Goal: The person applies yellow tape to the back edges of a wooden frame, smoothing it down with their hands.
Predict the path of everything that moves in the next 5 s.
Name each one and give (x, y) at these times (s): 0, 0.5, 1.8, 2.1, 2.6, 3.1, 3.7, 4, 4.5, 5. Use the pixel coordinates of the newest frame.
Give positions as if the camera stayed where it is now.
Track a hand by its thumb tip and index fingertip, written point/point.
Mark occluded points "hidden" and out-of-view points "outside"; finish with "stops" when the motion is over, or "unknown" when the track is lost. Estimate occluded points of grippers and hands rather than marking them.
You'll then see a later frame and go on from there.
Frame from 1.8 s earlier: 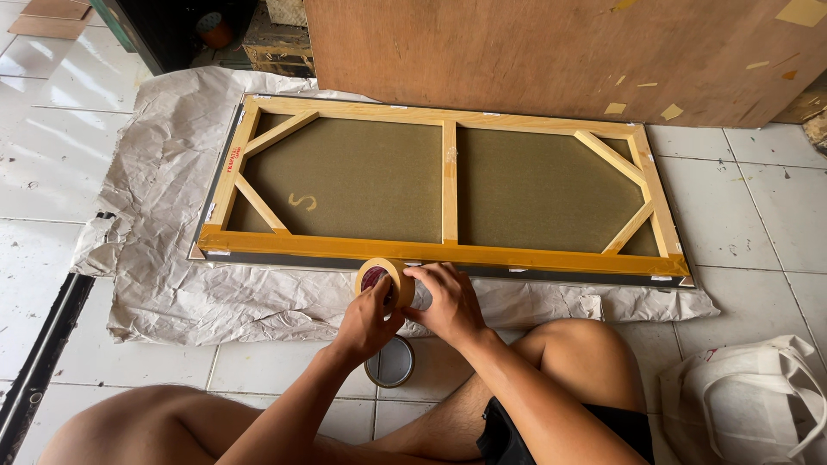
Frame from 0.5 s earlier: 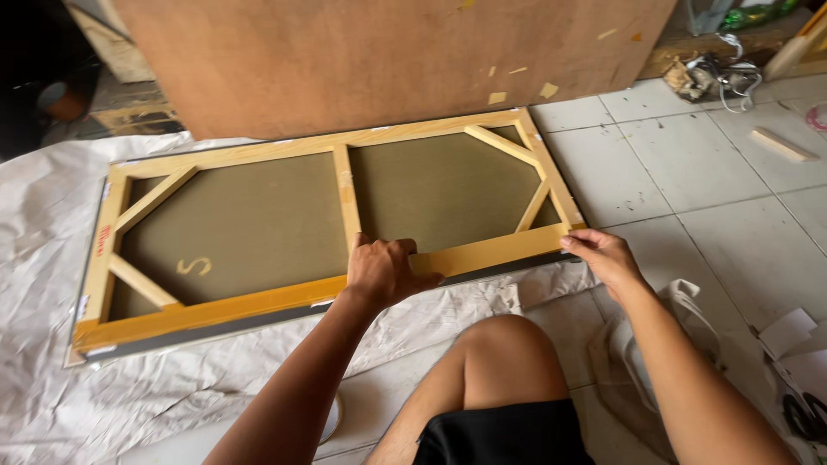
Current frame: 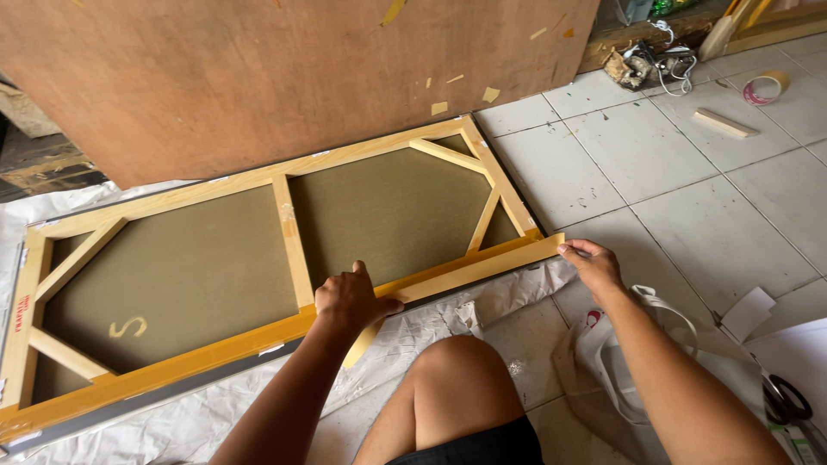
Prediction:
yellow tape roll with pink core: (358, 333) (361, 331) (365, 328) stops
left hand: (403, 309)/(358, 284) (403, 313)/(360, 300) (404, 317)/(364, 304) (403, 318)/(364, 302) (395, 319)/(366, 297) (391, 316)/(367, 299) stops
right hand: (557, 245)/(562, 241) (555, 249)/(558, 243) (555, 252)/(558, 245) (554, 254)/(557, 245) (555, 253)/(558, 245) (555, 254)/(557, 246) (556, 254)/(576, 237) (472, 292)/(471, 293) (516, 292)/(508, 276) (543, 278)/(545, 256)

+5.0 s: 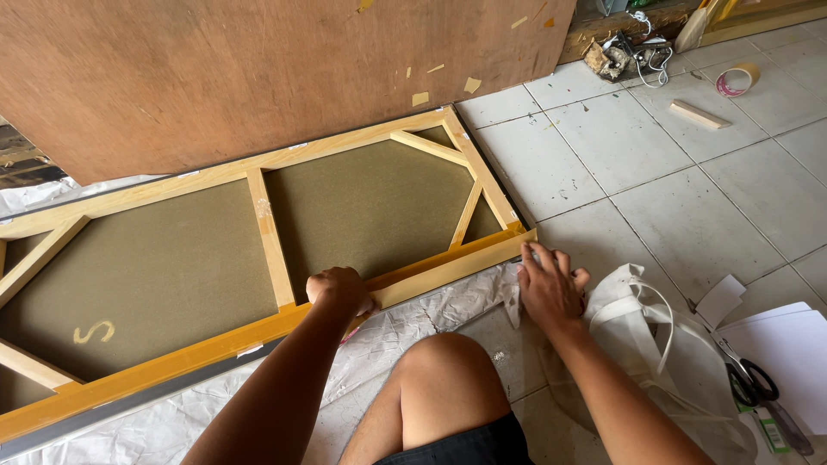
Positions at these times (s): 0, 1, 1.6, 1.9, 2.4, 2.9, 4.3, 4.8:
yellow tape roll with pink core: (351, 320) (346, 323) (215, 382) outside (49, 449) (16, 454) outside outside
left hand: (369, 311)/(348, 295) (372, 319)/(342, 293) (247, 398)/(247, 342) (74, 452)/(34, 417) (111, 413)/(51, 399) (93, 417)/(57, 416) outside outside
right hand: (523, 268)/(524, 247) (489, 267)/(491, 250) (485, 260)/(492, 249) (402, 261)/(406, 258) (236, 399)/(220, 379) (247, 414)/(220, 396) outside outside

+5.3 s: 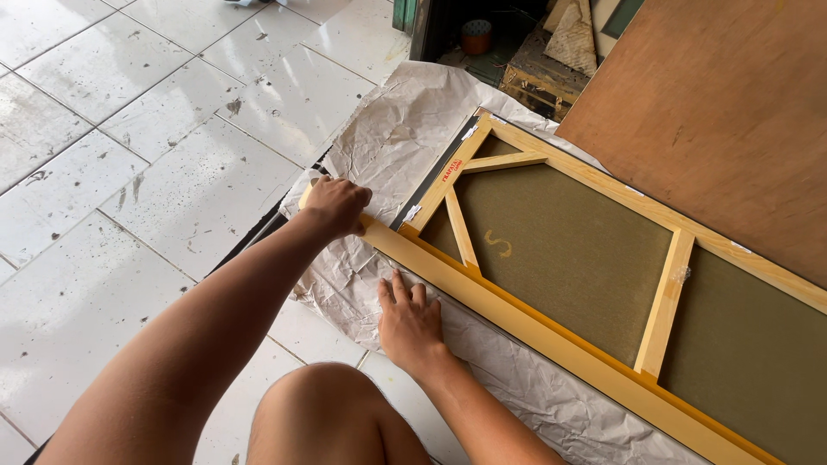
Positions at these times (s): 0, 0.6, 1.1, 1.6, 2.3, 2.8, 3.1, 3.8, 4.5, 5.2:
right hand: (385, 319)/(384, 285) (386, 319)/(382, 287) (385, 319)/(383, 287) (391, 301)/(386, 266) (387, 291)/(384, 255) (438, 338)/(451, 296) (497, 373)/(504, 326) (539, 397)/(549, 357) (497, 354)/(524, 311) (392, 283)/(399, 239)

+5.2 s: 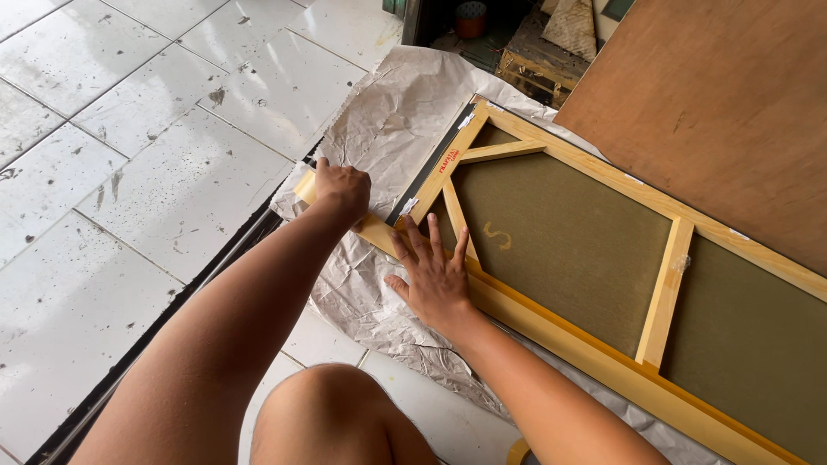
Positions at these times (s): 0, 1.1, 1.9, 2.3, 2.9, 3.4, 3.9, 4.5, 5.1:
yellow tape roll with pink core: (317, 189) (306, 226) stops
left hand: (359, 229)/(354, 196) (530, 345)/(564, 299) outside/(726, 425) outside outside outside outside outside outside
right hand: (386, 278)/(392, 232) (556, 397)/(589, 352) outside/(777, 464) outside outside outside outside outside outside

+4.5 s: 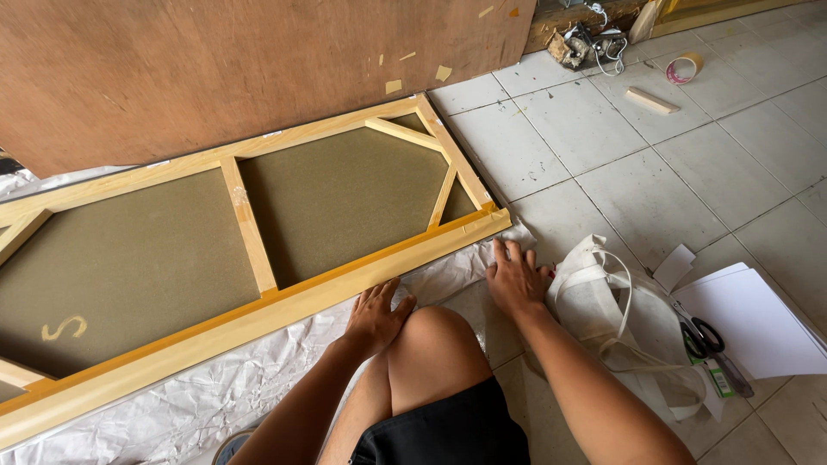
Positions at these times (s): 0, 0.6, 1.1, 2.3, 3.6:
small dark cutting blade: hidden hidden (493, 245) (224, 283) outside
left hand: (413, 297)/(397, 280) (414, 297)/(400, 282) (416, 281)/(413, 273) (156, 385)/(157, 354) outside
right hand: (495, 265)/(496, 243) (498, 247)/(498, 246) (485, 245)/(493, 244) (219, 293)/(226, 277) outside

